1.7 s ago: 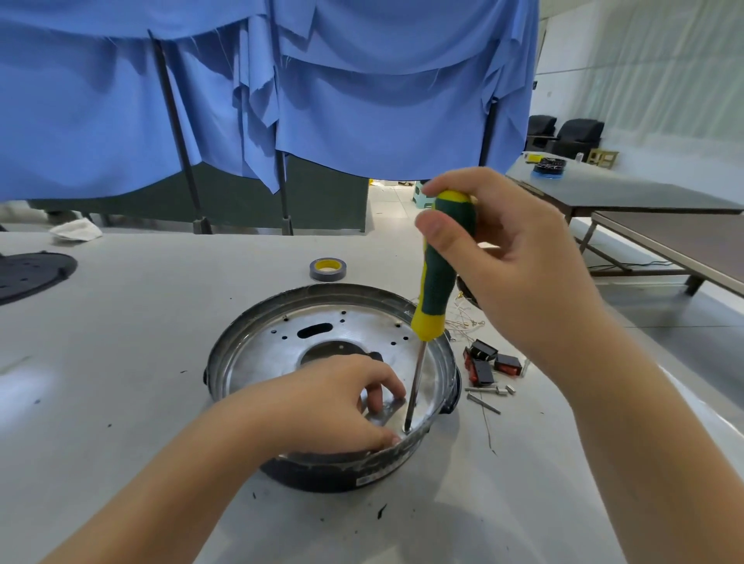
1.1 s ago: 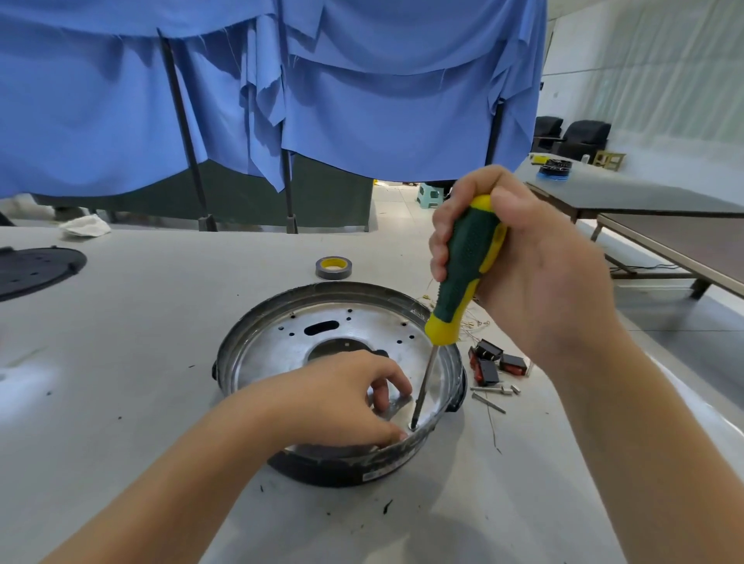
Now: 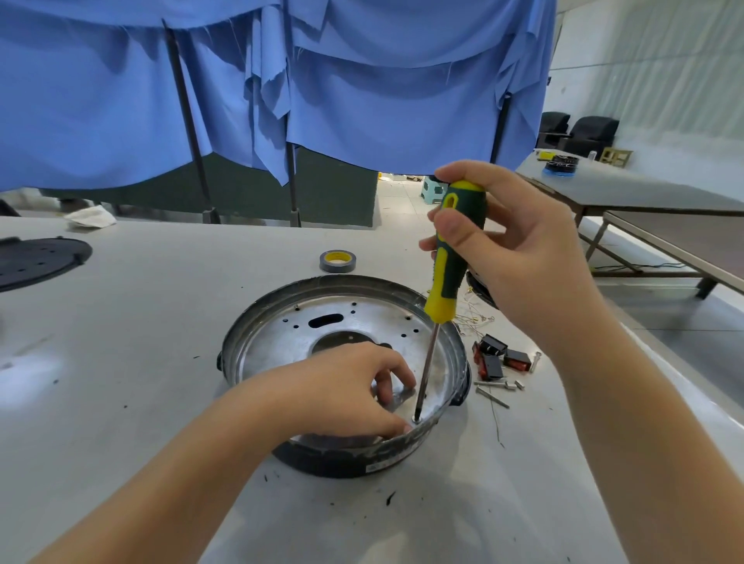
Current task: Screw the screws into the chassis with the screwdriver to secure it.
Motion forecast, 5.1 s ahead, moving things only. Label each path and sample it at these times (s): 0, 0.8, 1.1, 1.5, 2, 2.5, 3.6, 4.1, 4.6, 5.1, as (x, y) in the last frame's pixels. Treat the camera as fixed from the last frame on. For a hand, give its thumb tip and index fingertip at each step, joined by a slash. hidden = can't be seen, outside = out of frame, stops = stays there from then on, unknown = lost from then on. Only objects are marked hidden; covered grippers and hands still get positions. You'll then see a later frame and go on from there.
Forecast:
green and yellow screwdriver: (443, 298) (444, 298) (457, 300) (512, 290) (560, 384) (553, 407) stops
round black chassis with metal plate: (344, 371) (345, 371) (344, 372) (344, 371) (343, 371) (344, 371) (345, 371) (348, 369) (362, 374) (370, 372)
long silver screw: (491, 384) (491, 384) (491, 384) (491, 384) (491, 384) (491, 384) hidden (488, 384) (500, 362) hidden
left hand: (413, 417)/(426, 383) (415, 419)/(427, 384) (415, 421)/(425, 385) (414, 419)/(426, 386) (414, 415)/(432, 352) (414, 416)/(433, 371) (407, 475)/(428, 415) (380, 438)/(385, 438) (416, 467)/(414, 442) (388, 441)/(387, 439)
right hand: (437, 213)/(436, 176) (421, 223)/(435, 178) (435, 209)/(462, 183) (522, 179)/(533, 172) (516, 326)/(530, 325) (510, 348)/(540, 350) (488, 394)/(483, 387) (483, 368)/(481, 373) (484, 341)/(496, 345) (487, 400)/(507, 394)

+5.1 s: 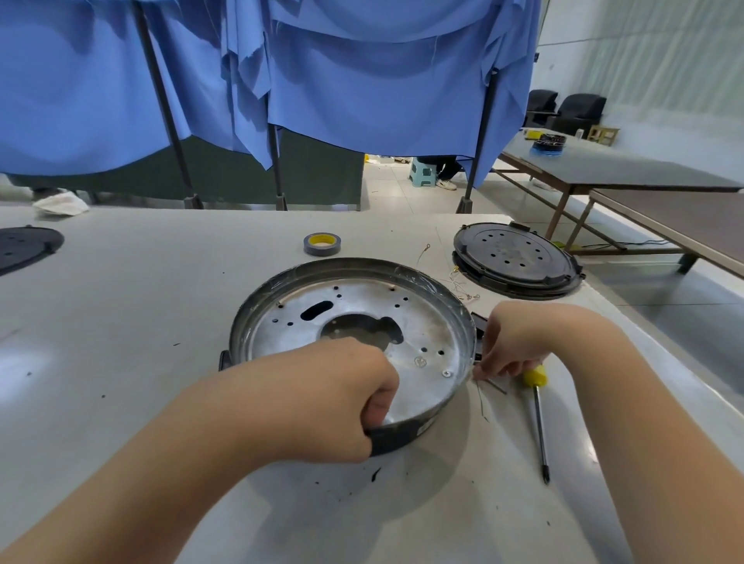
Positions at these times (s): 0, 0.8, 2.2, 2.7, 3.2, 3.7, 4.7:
round black chassis with metal plate: (352, 351) (362, 353) (361, 352) (362, 347) (363, 309) (342, 277) (344, 283)
small metal nut: hidden hidden hidden hidden (429, 193) (408, 206) (395, 215)
left hand: (372, 419)/(370, 417) (321, 412)/(318, 411) (376, 433)/(398, 354) (369, 424)/(403, 345) (363, 354)/(396, 279) (332, 236)/(356, 252) (331, 225)/(360, 247)
right hand: (472, 376)/(492, 370) (490, 328)/(496, 337) (386, 333)/(384, 335) (399, 283)/(393, 281) (421, 207)/(424, 192) (410, 217)/(400, 200) (390, 230)/(393, 211)

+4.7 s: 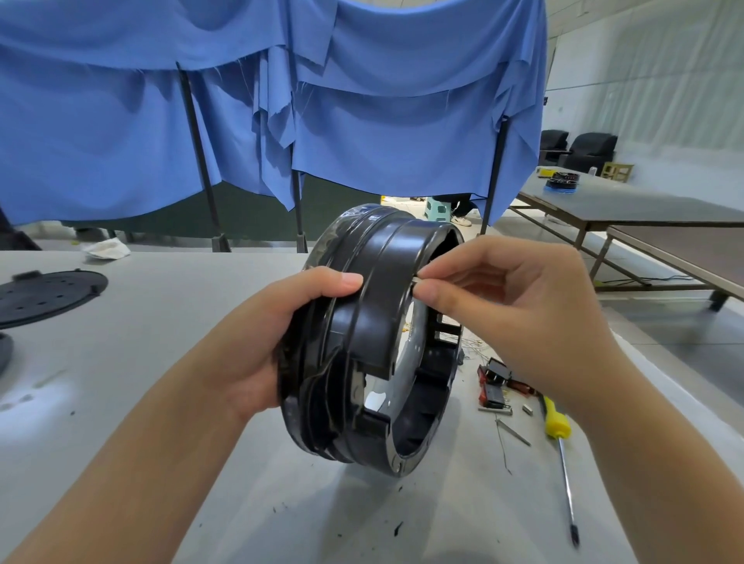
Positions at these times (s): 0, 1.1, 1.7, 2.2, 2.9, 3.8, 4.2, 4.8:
round black chassis with metal plate: (370, 338) (336, 313) (345, 334) (361, 386) (367, 401) (358, 403) (358, 404) (353, 416)
long silver screw: (513, 433) (513, 433) (513, 433) (513, 433) (513, 433) hidden hidden (411, 463)
left hand: (358, 286)/(383, 300) (363, 312)/(370, 308) (403, 348)/(407, 303) (430, 436)/(428, 374) (430, 472)/(426, 404) (409, 483)/(423, 410) (422, 496)/(414, 392) (419, 537)/(434, 425)
right hand: (412, 293)/(415, 277) (403, 319)/(395, 311) (428, 367)/(408, 365) (471, 440)/(435, 450) (481, 491)/(476, 491) (505, 422)/(499, 407) (507, 373)/(493, 387) (404, 444)/(399, 446)

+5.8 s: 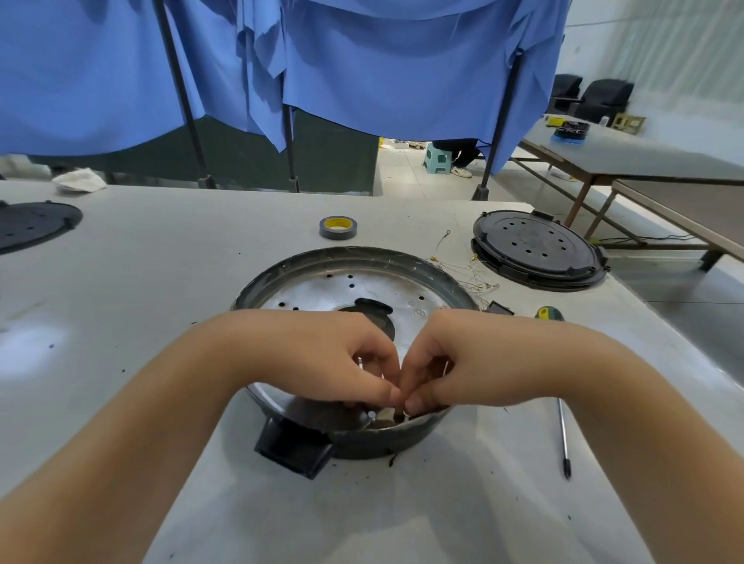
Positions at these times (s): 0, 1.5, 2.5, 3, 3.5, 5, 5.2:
green and yellow screwdriver: (559, 393) (561, 373) (473, 256) (455, 274) (454, 276) (460, 277) (462, 276)
long silver screw: (401, 413) hidden (414, 407) (412, 415) (413, 417) stops
left hand: (409, 397)/(395, 404) (425, 406)/(410, 410) (419, 415)/(412, 415) (415, 414)/(412, 416) (419, 414)/(414, 416) (451, 373)/(458, 351) (478, 356)/(450, 323)
right hand: (397, 407)/(390, 406) (527, 345)/(539, 310) (469, 227)/(496, 116) (448, 247)/(463, 124) (459, 255)/(453, 137) (421, 321)/(430, 247) (401, 305)/(426, 247)

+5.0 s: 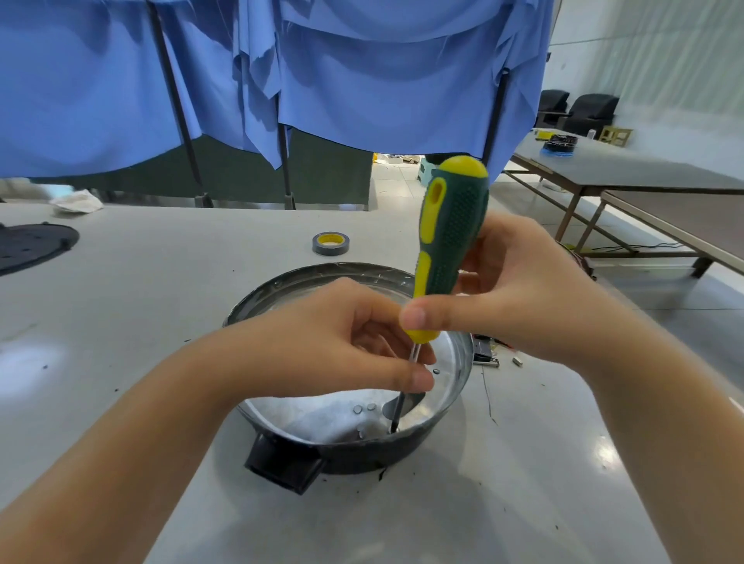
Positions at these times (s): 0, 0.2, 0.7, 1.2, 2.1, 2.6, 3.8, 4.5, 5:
green and yellow screwdriver: (431, 293) (431, 293) (411, 291) (419, 293) (416, 294) (416, 293) (415, 295) (424, 298) (422, 297)
left hand: (432, 384)/(439, 363) (453, 368)/(431, 336) (408, 333)/(436, 309) (467, 344)/(433, 283) (448, 342)/(444, 282) (419, 315)/(431, 284) (411, 325)/(440, 287) (415, 332)/(439, 289) (458, 366)/(438, 298)
right hand: (397, 335)/(406, 265) (378, 321)/(402, 265) (426, 259)/(410, 176) (392, 275)/(417, 172) (407, 274)/(416, 195) (441, 244)/(409, 168) (417, 270)/(394, 196) (418, 261)/(397, 222) (399, 294)/(409, 222)

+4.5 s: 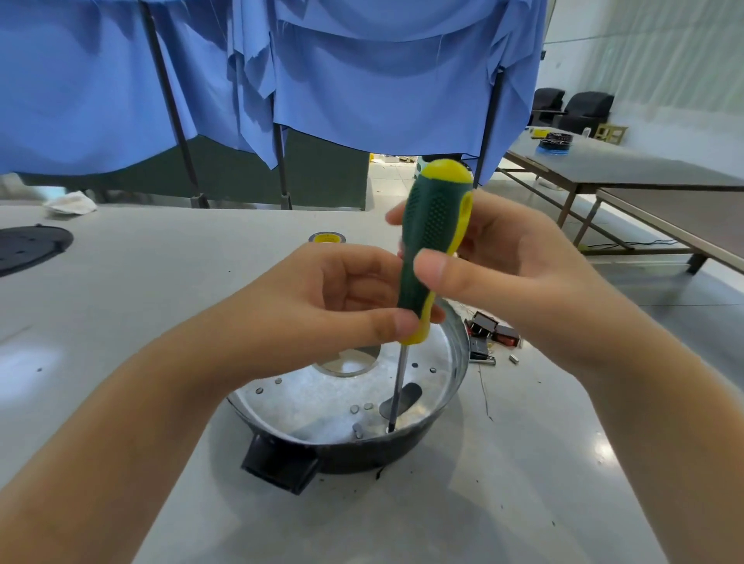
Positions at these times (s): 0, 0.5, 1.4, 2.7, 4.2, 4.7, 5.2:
green and yellow screwdriver: (418, 297) (417, 296) (420, 295) (427, 297) (426, 296) (438, 299) (431, 298)
left hand: (411, 331)/(434, 288) (453, 365)/(434, 296) (438, 342)/(429, 293) (469, 351)/(440, 280) (389, 460)/(379, 420) stops
right hand: (412, 261)/(391, 221) (394, 293)/(404, 221) (406, 253)/(406, 206) (396, 269)/(429, 195) (428, 209)/(421, 164) (422, 194)/(464, 184) (462, 206)/(427, 160)

